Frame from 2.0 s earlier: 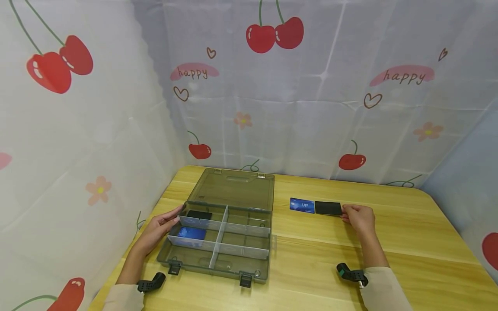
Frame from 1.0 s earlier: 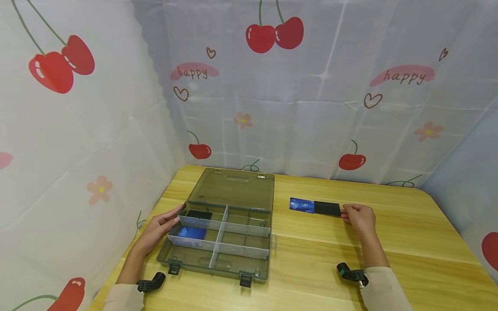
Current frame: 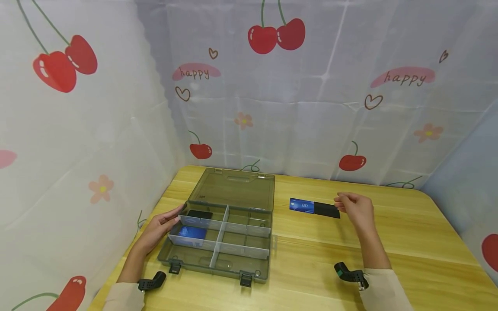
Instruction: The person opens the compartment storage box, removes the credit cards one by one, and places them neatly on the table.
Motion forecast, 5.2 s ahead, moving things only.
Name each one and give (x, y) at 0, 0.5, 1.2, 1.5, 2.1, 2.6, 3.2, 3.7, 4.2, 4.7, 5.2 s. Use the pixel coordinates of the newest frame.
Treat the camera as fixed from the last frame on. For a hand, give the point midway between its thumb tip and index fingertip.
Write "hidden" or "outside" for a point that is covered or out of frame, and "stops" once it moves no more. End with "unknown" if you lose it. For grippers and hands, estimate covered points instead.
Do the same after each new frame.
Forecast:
right hand: (341, 193) (331, 191) (311, 195) (297, 199) (265, 213) (242, 218) (218, 220) (212, 220) (210, 220) stops

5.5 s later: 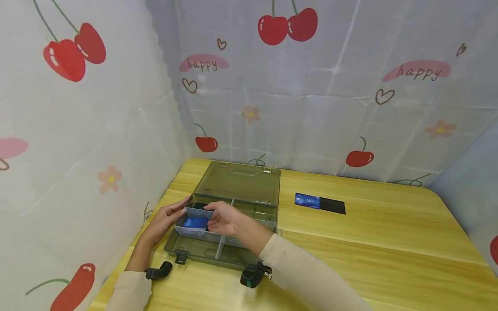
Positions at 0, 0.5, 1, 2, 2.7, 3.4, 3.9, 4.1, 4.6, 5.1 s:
blue card with a pale stripe: (195, 225) (193, 222) (191, 221) (192, 219) (198, 215) (209, 216) (221, 216) (228, 213) (244, 213) (255, 218)
right hand: (209, 215) (204, 214) (198, 214) (198, 216) (210, 212) (222, 214) (235, 214) (242, 212) (257, 215) (269, 218)

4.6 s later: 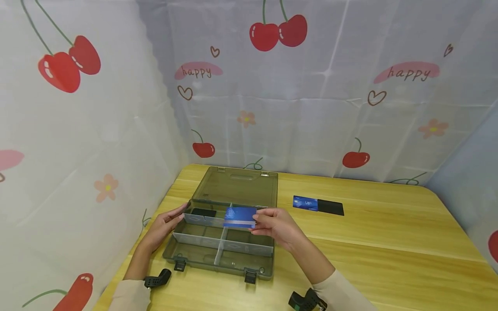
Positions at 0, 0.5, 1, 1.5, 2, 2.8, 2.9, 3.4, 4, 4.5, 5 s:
blue card with a pale stripe: (240, 217) (252, 221) (263, 221) (273, 218) (281, 214) (293, 211) (295, 211) (299, 212) (304, 213) stops
right hand: (254, 218) (266, 221) (278, 221) (287, 219) (296, 213) (306, 211) (308, 211) (312, 212) (316, 213) stops

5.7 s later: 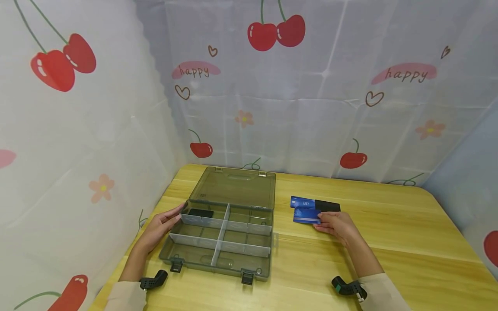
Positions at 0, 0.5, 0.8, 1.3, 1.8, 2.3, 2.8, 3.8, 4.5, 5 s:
right hand: (320, 216) (320, 214) (320, 214) (319, 215) (322, 215) (324, 214) (319, 211) (310, 230) (310, 231) (308, 221)

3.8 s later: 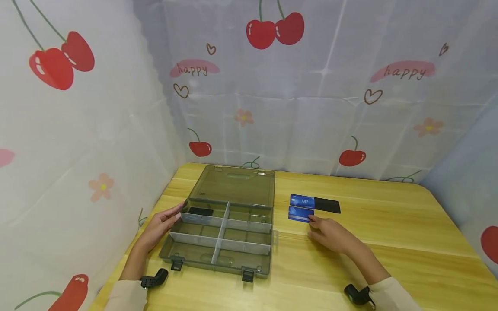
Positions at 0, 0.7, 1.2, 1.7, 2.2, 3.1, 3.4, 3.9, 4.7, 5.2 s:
right hand: (309, 228) (310, 229) (308, 219) (291, 208) (271, 203) (236, 204) (228, 204) (220, 204) (213, 202) (213, 202)

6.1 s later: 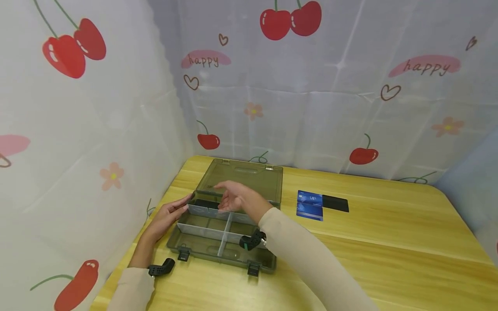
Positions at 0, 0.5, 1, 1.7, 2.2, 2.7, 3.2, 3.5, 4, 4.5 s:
black card: (205, 205) (205, 205) (205, 204) (203, 202) (202, 201) (202, 201) (208, 199) (209, 198) (212, 196) (216, 198)

